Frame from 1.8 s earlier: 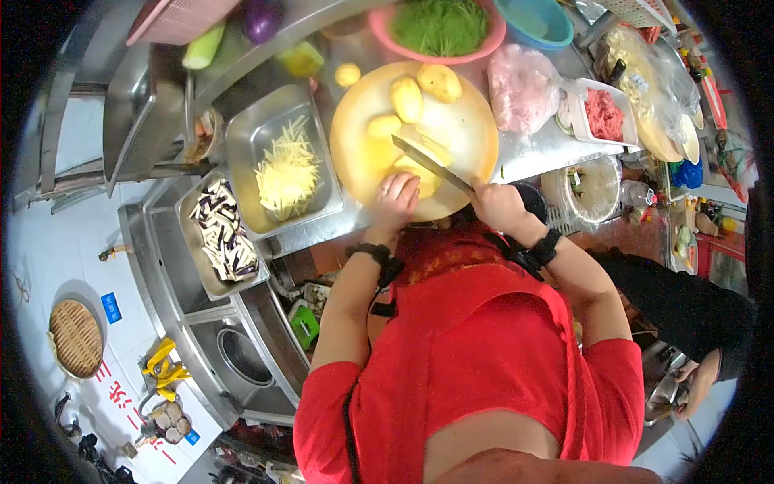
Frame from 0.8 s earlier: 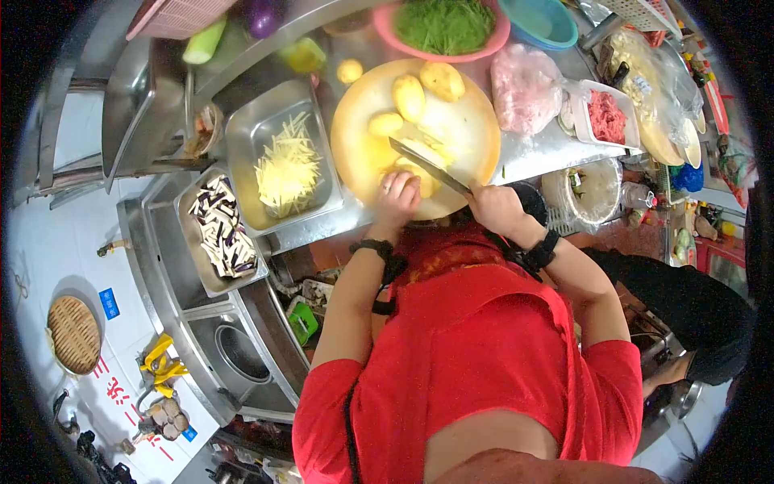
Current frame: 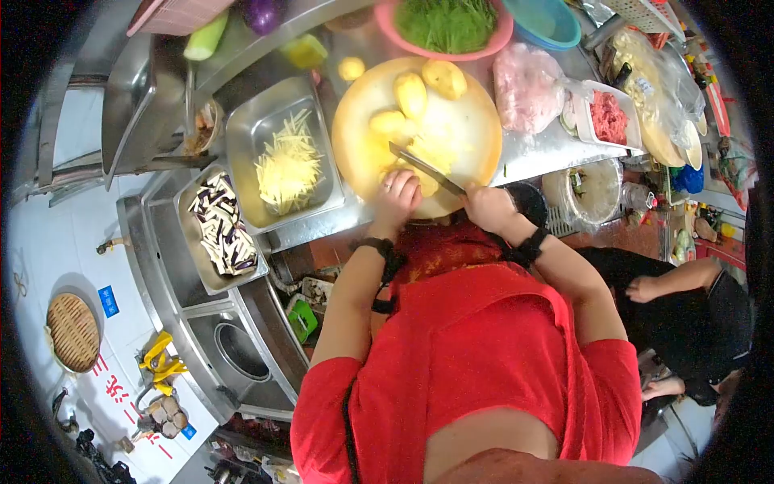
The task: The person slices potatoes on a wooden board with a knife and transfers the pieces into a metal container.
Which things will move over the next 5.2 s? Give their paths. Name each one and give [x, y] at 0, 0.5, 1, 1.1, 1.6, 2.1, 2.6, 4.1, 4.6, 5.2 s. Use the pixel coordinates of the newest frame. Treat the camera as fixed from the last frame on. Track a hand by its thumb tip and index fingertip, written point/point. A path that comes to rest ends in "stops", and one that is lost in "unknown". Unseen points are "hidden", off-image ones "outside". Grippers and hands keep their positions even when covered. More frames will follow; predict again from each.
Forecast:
steel cleaver: [428, 169] [428, 170] [425, 172] [426, 171] [423, 171] [425, 174] [419, 175] [415, 172] stops
left hand: [415, 184]/[416, 178] [416, 184]/[417, 179] [415, 186]/[416, 179] [414, 188]/[415, 180] [411, 189]/[413, 179] [410, 190]/[412, 182] [411, 191]/[410, 182] [410, 203]/[402, 189] [412, 194]/[409, 181] [414, 194]/[409, 184]

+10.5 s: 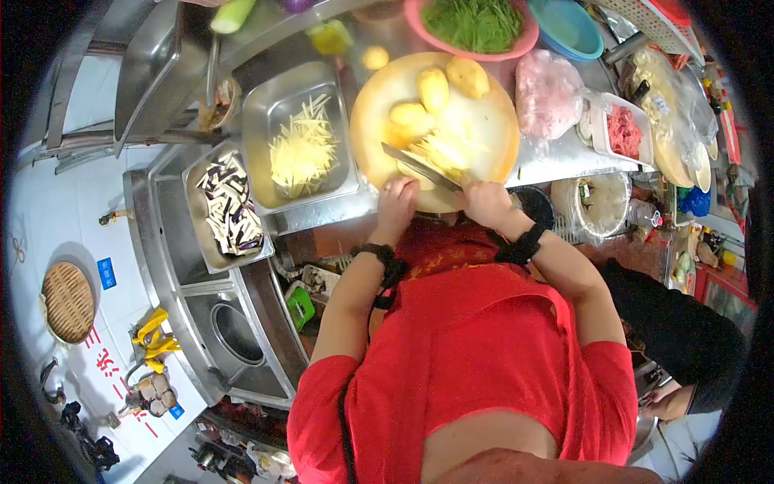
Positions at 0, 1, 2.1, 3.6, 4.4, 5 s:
steel cleaver: [423, 168] [420, 170] [420, 176] [504, 140] [468, 175] [338, 128]
bunch of cut potato slices and strips: [438, 155] [438, 156] [434, 159] [439, 160] [429, 134] [294, 146]
left hand: [414, 194]/[418, 185] [416, 192]/[417, 187] [414, 193]/[412, 191] [424, 159]/[408, 145] [448, 141]/[415, 117] [290, 135]/[284, 132]
right hand: [457, 197]/[469, 192] [456, 197]/[466, 189] [459, 201]/[467, 194] [545, 190]/[544, 176] [484, 197]/[478, 195] [365, 152]/[370, 154]

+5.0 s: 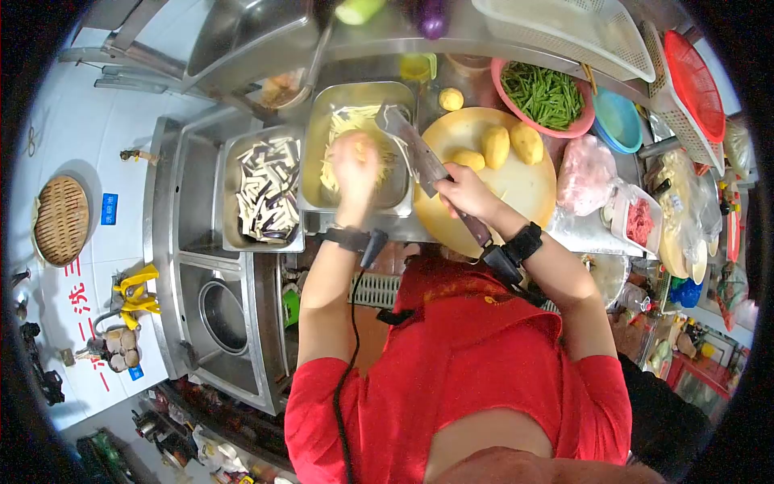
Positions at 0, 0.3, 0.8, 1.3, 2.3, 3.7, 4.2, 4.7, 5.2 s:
steel cleaver: [418, 155] [418, 174] [500, 196] [524, 215] [402, 177] [500, 223] [495, 217] [484, 217] [482, 218]
peeled potato piece: [467, 160] [467, 160] [467, 160] [467, 160] [467, 160] [468, 211] stops
left hand: [369, 144]/[365, 139] [361, 145]/[353, 139] [395, 168]/[398, 159] [501, 216]/[484, 186] [334, 151]/[325, 143] [463, 211]/[461, 199] [464, 216]/[465, 208] stops
right hand: [437, 185]/[439, 188] [443, 206]/[443, 208] [521, 239]/[519, 239] [531, 256]/[526, 251] [448, 210]/[439, 188] [520, 265]/[523, 251] [520, 256]/[523, 250] [511, 257]/[515, 252] [509, 258]/[515, 253]

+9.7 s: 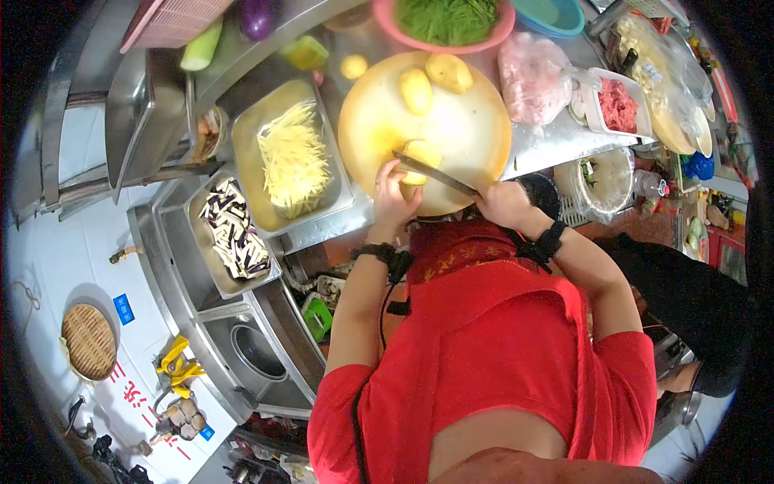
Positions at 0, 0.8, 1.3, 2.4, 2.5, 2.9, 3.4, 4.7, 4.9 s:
peeled potato piece: [412, 175] [417, 169] [426, 170] stops
left hand: [418, 182]/[405, 174] [413, 179]/[405, 166] [422, 176]/[420, 172] stops

